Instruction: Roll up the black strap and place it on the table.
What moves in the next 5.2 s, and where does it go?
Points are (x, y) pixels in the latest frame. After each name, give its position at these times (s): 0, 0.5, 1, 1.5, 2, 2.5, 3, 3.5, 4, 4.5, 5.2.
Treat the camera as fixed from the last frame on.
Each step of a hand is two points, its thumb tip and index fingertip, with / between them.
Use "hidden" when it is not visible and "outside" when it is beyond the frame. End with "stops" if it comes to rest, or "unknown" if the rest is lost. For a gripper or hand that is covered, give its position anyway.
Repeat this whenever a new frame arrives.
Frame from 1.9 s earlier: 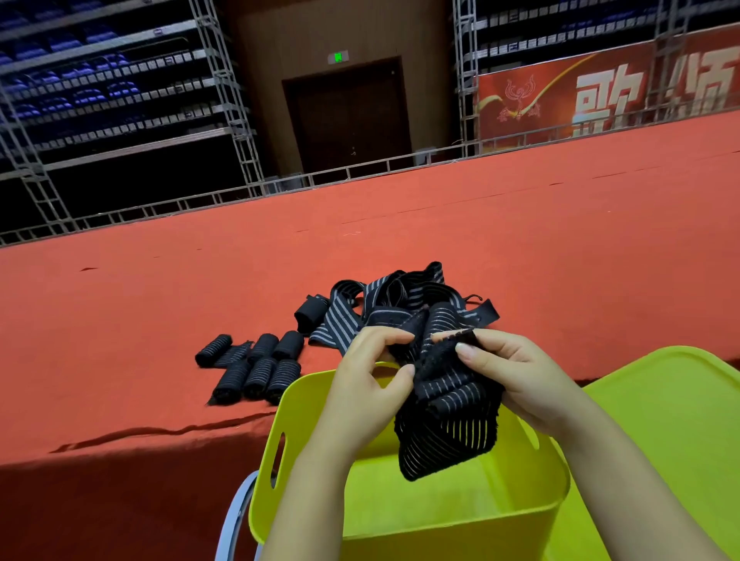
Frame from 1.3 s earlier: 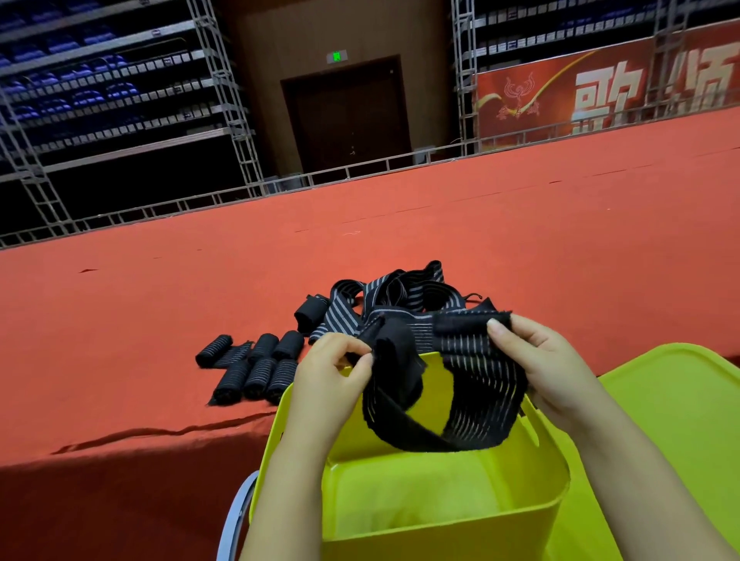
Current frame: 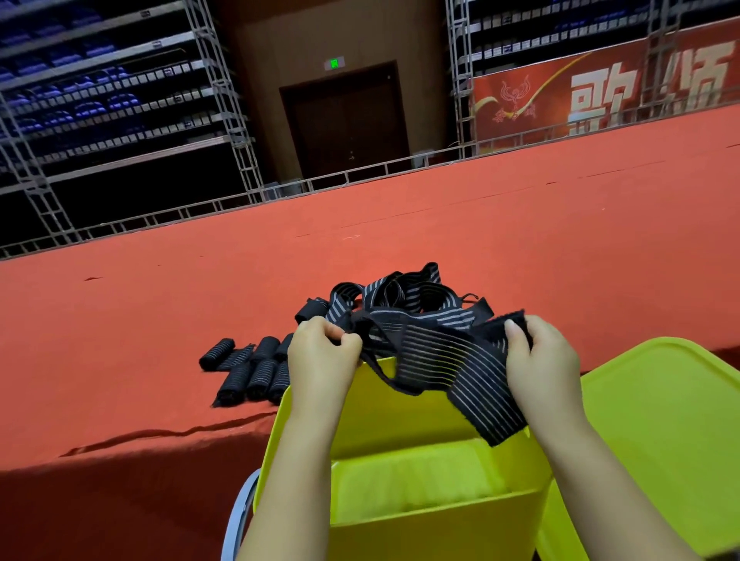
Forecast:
black strap with thin white stripes: (445, 361) (464, 384) (431, 412) (501, 392) (456, 396) (435, 397) (455, 408) (442, 411) (418, 413) (423, 418) (433, 417)
left hand: (346, 342)/(342, 347) (361, 335)/(362, 356) (405, 356)/(396, 366) (355, 345)/(360, 347) (357, 344)/(357, 341) (360, 335)/(363, 330) (314, 330)/(309, 312) (424, 346)/(418, 329) (395, 357)/(411, 347) (394, 357)/(405, 336) (388, 356)/(400, 339)
right hand: (514, 326)/(509, 341) (491, 322)/(484, 331) (433, 350)/(424, 351) (531, 305)/(521, 332) (516, 290)/(496, 287) (439, 325)/(421, 325) (478, 325)/(457, 323) (428, 333)/(422, 304) (427, 346)/(424, 311) (428, 356)/(440, 349) (434, 351)/(448, 339)

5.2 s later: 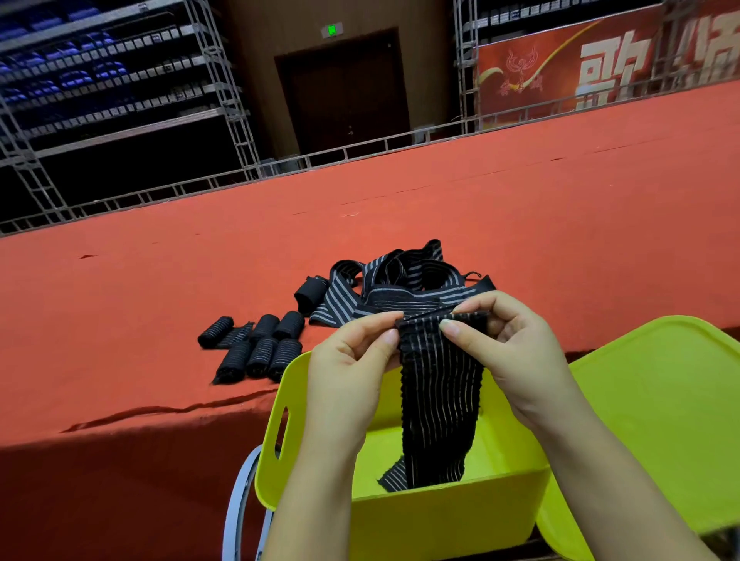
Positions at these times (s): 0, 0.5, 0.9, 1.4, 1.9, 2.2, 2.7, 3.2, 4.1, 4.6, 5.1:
left hand: (393, 333)/(406, 316) (409, 332)/(414, 317) (389, 331)/(395, 317) (405, 330)/(404, 312) (406, 339)/(422, 325) (408, 330)/(430, 321) (423, 343)/(428, 326) (417, 355)/(419, 325) (430, 341)/(431, 329) (409, 358)/(408, 318) (419, 331)/(423, 327)
right hand: (441, 328)/(456, 316) (442, 324)/(455, 314) (447, 323)/(459, 316) (448, 330)/(467, 292) (443, 332)/(444, 329) (456, 333)/(448, 328) (472, 348)/(447, 322) (453, 349)/(459, 328) (455, 350)/(443, 329) (455, 346)/(446, 319) (453, 352)/(450, 333)

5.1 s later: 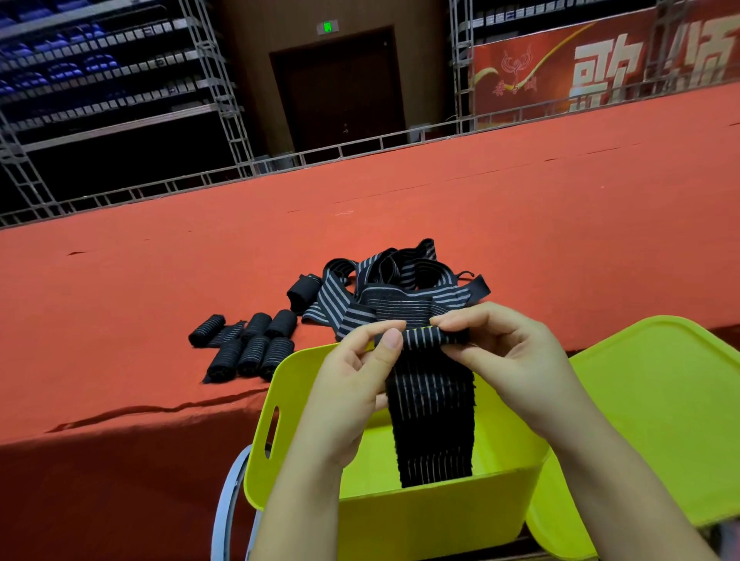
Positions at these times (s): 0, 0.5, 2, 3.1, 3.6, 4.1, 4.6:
left hand: (410, 330)/(415, 326) (411, 362)/(402, 316) (410, 354)/(396, 319) (408, 365)/(407, 332) (413, 363)/(409, 330) (425, 367)/(421, 330) (413, 345)/(417, 327)
right hand: (444, 351)/(442, 333) (440, 347)/(429, 323) (441, 344)/(436, 313) (441, 334)/(430, 316) (449, 345)/(446, 311) (445, 345)/(449, 312) (432, 356)/(429, 316)

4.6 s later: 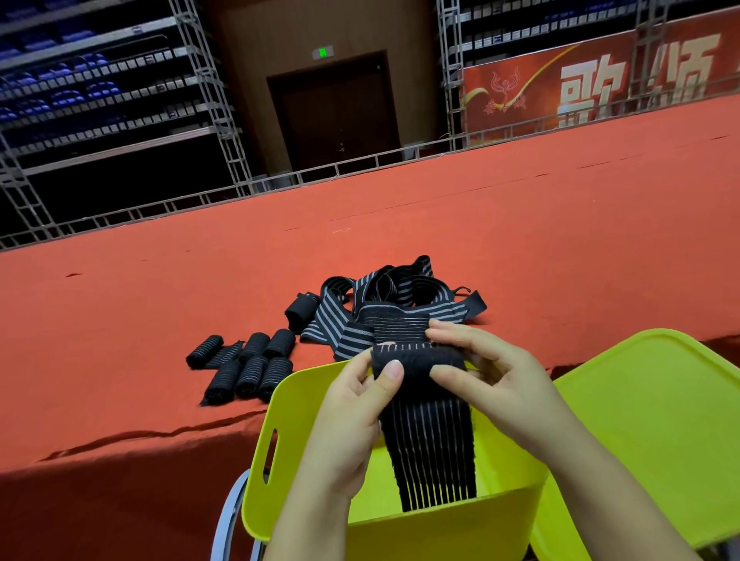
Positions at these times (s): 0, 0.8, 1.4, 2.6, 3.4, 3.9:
black strap with thin white stripes: (427, 411) (426, 402) (435, 403) (434, 398) (421, 380) (429, 369)
left hand: (408, 365)/(413, 347) (406, 367)/(411, 346) (418, 377)/(413, 343) (415, 397)/(418, 353) (407, 374)/(398, 340) (408, 377)/(398, 350)
right hand: (428, 376)/(424, 336) (434, 374)/(440, 328) (444, 373)/(445, 341) (450, 358)/(435, 340) (442, 379)/(428, 356) (430, 390)/(434, 338)

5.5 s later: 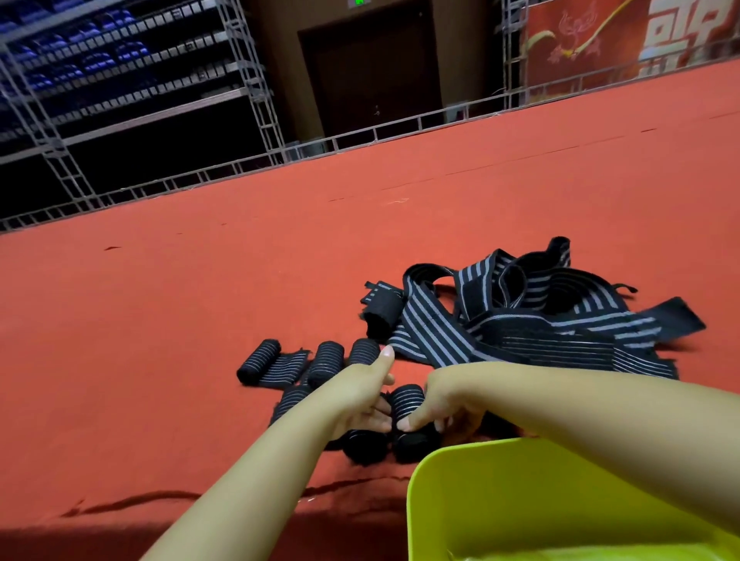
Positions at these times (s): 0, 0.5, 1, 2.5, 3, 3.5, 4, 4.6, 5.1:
black strap with thin white stripes: (412, 423) (407, 419) (424, 415) stops
long black pinstriped strap: (561, 353) (561, 353) (561, 353) (557, 371) (687, 322) outside outside outside outside
small rolled black strap: (260, 362) (260, 362) (277, 361) (287, 364) stops
left hand: (390, 347)/(395, 384) (231, 356)/(224, 354) (272, 356)/(266, 360) (534, 367)/(513, 328) (531, 363)/(511, 351) (686, 286)/(690, 276) (688, 462)/(732, 428) (677, 421)/(677, 449) outside
right hand: (393, 426)/(434, 433) (401, 388)/(423, 366) (434, 401)/(441, 380) (583, 362)/(568, 325) (681, 265)/(690, 262) outside outside outside outside

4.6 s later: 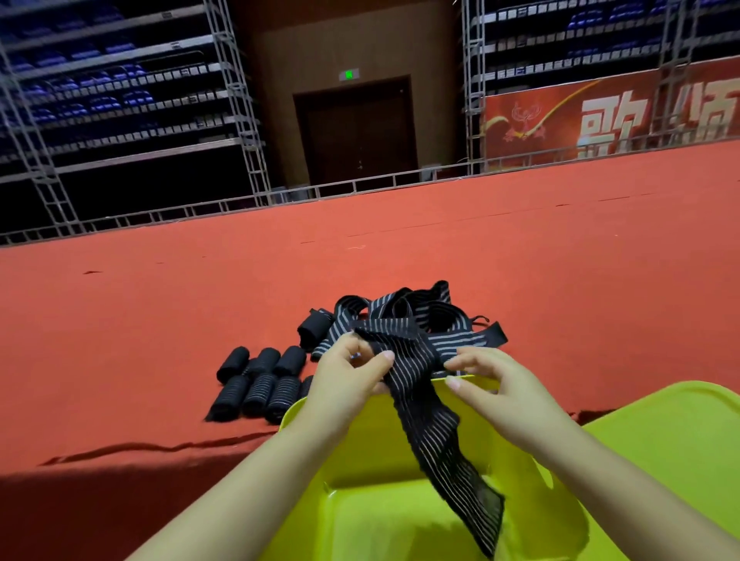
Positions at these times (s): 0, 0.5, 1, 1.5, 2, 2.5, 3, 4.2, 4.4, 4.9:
long black pinstriped strap: (430, 422) (424, 432) (424, 440) (435, 419) (431, 422) (432, 416) (436, 450) (485, 500) (493, 497) (485, 457)
black strap with velcro end: (314, 327) (314, 327) (314, 327) (314, 327) (316, 330) (354, 266) (400, 310) (443, 463) (447, 463) (398, 443)
left hand: (388, 355)/(376, 363) (414, 379)/(389, 387) (394, 393)/(390, 395) (306, 328)/(309, 329) (312, 335)/(313, 328) (327, 259)/(333, 253) (382, 299)/(375, 278) (447, 402)/(463, 375) (451, 408)/(458, 388) (391, 345)/(374, 361)
right hand: (445, 381)/(443, 366) (440, 352)/(440, 361) (449, 330)/(447, 340) (434, 327)/(429, 326) (428, 333)/(424, 335) (433, 324)/(426, 324) (444, 346)/(437, 337) (455, 403)/(452, 408) (457, 404)/(456, 412) (503, 358)/(500, 366)

